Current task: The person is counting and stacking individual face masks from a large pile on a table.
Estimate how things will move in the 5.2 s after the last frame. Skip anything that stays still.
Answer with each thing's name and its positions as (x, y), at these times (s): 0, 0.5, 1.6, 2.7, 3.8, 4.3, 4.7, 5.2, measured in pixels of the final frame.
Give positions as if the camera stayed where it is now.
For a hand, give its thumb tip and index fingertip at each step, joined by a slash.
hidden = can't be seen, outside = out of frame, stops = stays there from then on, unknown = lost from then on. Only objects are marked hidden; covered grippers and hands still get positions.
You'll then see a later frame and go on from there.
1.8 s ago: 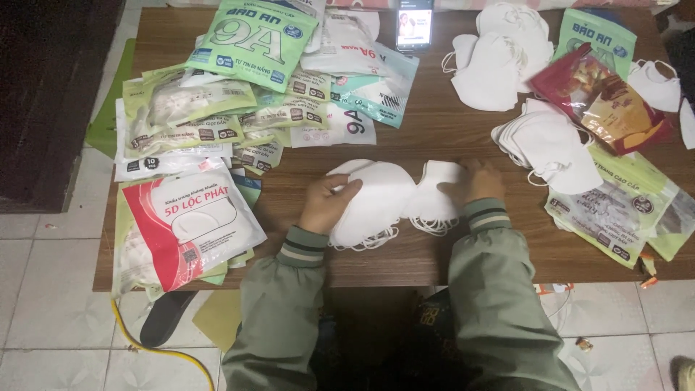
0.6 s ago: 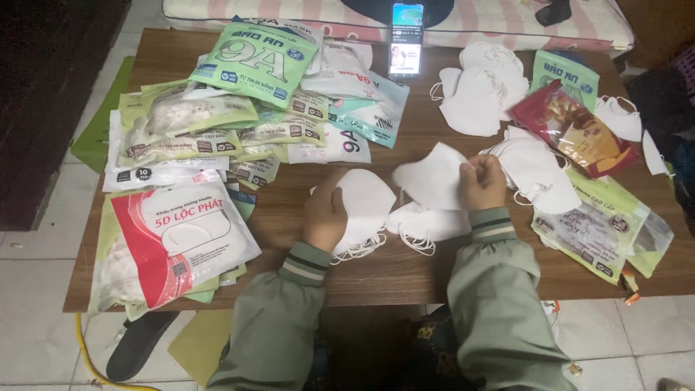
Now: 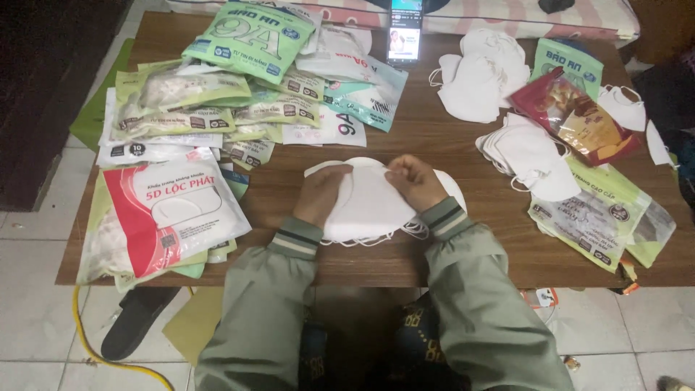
stack of white face masks: (339, 217) (343, 216) (341, 216) (315, 196) (335, 217) (338, 229) stops
white face mask: (367, 201) (354, 189) (351, 185) hidden hidden hidden hidden hidden
white face mask: (447, 190) (447, 190) (439, 165) (361, 200) (358, 185) hidden hidden hidden
white face mask: hidden hidden (419, 205) hidden (421, 197) (379, 212) (363, 188) (357, 185)
white face mask: hidden hidden hidden hidden (402, 171) (402, 171) (421, 177) (432, 167)
left hand: (336, 168)/(350, 164) (336, 172)/(336, 169) (328, 163)/(335, 162) (353, 179)/(358, 178) (340, 170)/(342, 169) (364, 185)/(368, 185) (338, 169)/(344, 170) (334, 163)/(341, 163)
right hand: (389, 174)/(387, 170) (430, 164)/(433, 159) (480, 144)/(483, 143) (393, 167)/(394, 162) (447, 163)/(452, 155) (395, 183)/(396, 177) (445, 174)/(457, 165) (457, 158)/(465, 152)

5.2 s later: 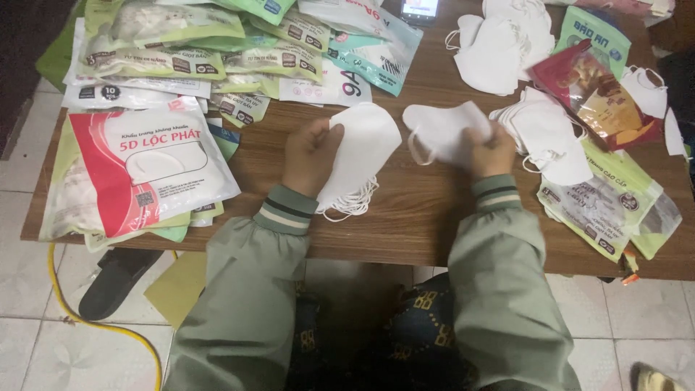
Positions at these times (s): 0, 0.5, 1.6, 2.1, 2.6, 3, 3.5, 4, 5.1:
stack of white face masks: (337, 193) (337, 193) (332, 163) (426, 153) (434, 155) stops
white face mask: (445, 133) (386, 180) (285, 93) (328, 112) (364, 142) (362, 136) hidden hidden hidden
white face mask: hidden hidden hidden hidden (434, 158) (439, 158) (385, 179) (374, 178) (367, 141)
left hand: (335, 121)/(343, 122) (364, 145)/(369, 146) (263, 100)/(267, 100) (292, 103)/(298, 103) (338, 118)/(341, 117) (340, 120)/(345, 116) (365, 140)/(371, 134) (371, 150)/(377, 148) (352, 136)/(362, 129)
right hand: (469, 127)/(478, 122) (402, 168)/(399, 162) (310, 207)/(315, 183) (411, 164)/(414, 162) (435, 157)/(456, 131) (459, 131)/(463, 124) (408, 154)/(406, 148) (392, 151)/(399, 139) (436, 153)/(465, 124)

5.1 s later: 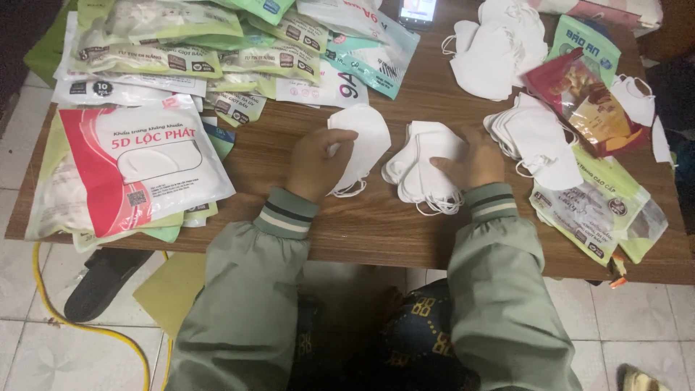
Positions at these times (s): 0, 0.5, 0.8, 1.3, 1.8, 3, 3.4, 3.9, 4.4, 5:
white face mask: (432, 161) (432, 159) (433, 161) (409, 166) (372, 152) (365, 139) hidden hidden hidden hidden
white face mask: hidden hidden hidden hidden (426, 165) (427, 154) (386, 172) (367, 152) (369, 153) (363, 138)
left hand: (347, 138)/(357, 131) (348, 138)/(358, 129) (347, 138)/(359, 128) (363, 138)/(363, 135) (359, 142)/(354, 141) (348, 137)/(347, 139) (359, 150)/(364, 156) (351, 141)/(350, 143) (352, 142)/(348, 141) (347, 137)/(347, 141)
right hand: (431, 156)/(460, 128) (430, 157)/(455, 131) (435, 159)/(460, 142) (420, 153)/(430, 143) (422, 137)/(425, 127) (454, 124)/(459, 116) (410, 137)/(413, 131) (436, 139)/(442, 131) (441, 158)/(467, 137) (446, 134)/(453, 125)

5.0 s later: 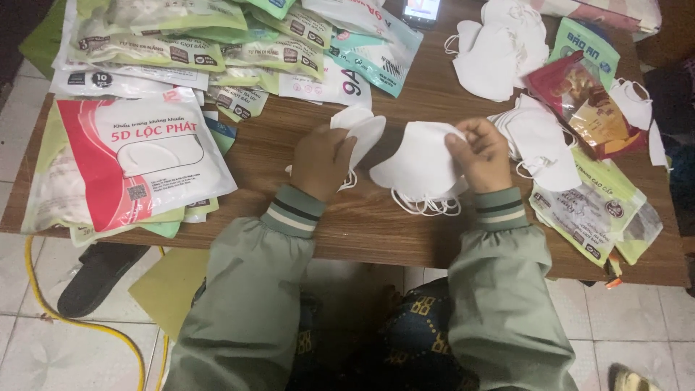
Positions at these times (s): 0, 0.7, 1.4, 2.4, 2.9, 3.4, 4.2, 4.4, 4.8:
white face mask: (421, 161) (377, 166) (370, 150) (368, 148) (366, 136) hidden hidden hidden hidden
white face mask: hidden hidden (428, 164) (430, 163) (420, 158) (380, 182) (370, 157) (372, 157) (367, 152)
left hand: (351, 136)/(350, 139) (362, 142)/(357, 148) (356, 142)/(356, 146) (354, 141)/(353, 147) (349, 138)/(349, 141) (364, 154)/(365, 161) (355, 144)/(350, 141) (354, 143)/(351, 142) (350, 142)/(345, 141)
right hand: (449, 134)/(456, 126) (404, 141)/(406, 135) (436, 161)/(457, 141) (453, 146)/(462, 142) (440, 143)/(452, 133) (393, 161)/(398, 155) (437, 160)/(462, 137) (449, 156)/(465, 137) (457, 137)/(465, 131)

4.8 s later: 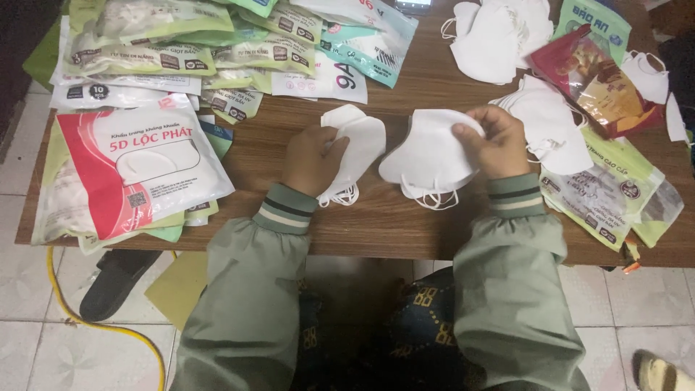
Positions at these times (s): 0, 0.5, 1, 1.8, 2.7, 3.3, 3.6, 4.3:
white face mask: (430, 152) (375, 172) (360, 151) (361, 152) hidden hidden hidden hidden
white face mask: hidden hidden (432, 156) (430, 156) (369, 170) (362, 152) (363, 153) (353, 130)
white face mask: hidden hidden hidden hidden hidden (429, 147) (429, 148) (380, 162)
left hand: (343, 137)/(339, 136) (356, 144)/(357, 145) (344, 137)/(339, 133) (344, 138)/(340, 137) (357, 146)/(357, 146) (348, 136)/(337, 132) (345, 137)/(338, 134) (341, 132)/(338, 127)
right hand: (454, 125)/(462, 118) (393, 143)/(396, 135) (442, 151)/(458, 129) (447, 142)/(454, 139) (378, 161)/(385, 137) (436, 150)/(460, 124) (437, 154)/(462, 122) (410, 139)/(410, 130)

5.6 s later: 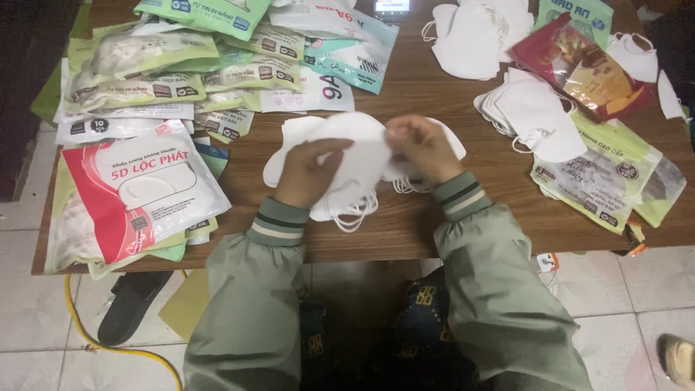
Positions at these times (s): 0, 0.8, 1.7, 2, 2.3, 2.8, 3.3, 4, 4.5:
white face mask: (354, 157) (330, 142) (337, 147) (336, 147) (333, 149) hidden hidden hidden hidden
white face mask: hidden (419, 146) (417, 150) (418, 147) (421, 144) (360, 162) (343, 153) (335, 153) (327, 132)
white face mask: hidden hidden hidden hidden hidden (454, 143) (454, 143) (437, 146) (383, 158)
left hand: (339, 153)/(349, 143) (322, 135)/(323, 124) (328, 141)/(331, 134) (327, 142)/(330, 133) (326, 140)/(328, 133) (351, 144)/(344, 137) (325, 136)/(324, 134) (306, 138)/(311, 138) (327, 143)/(332, 145)
right hand: (389, 129)/(388, 120) (429, 151)/(453, 122) (432, 148)/(440, 135) (435, 139)/(439, 129) (441, 121)/(442, 107) (385, 143)/(377, 137) (423, 149)/(448, 115) (440, 126)/(445, 115) (403, 129)/(404, 125)

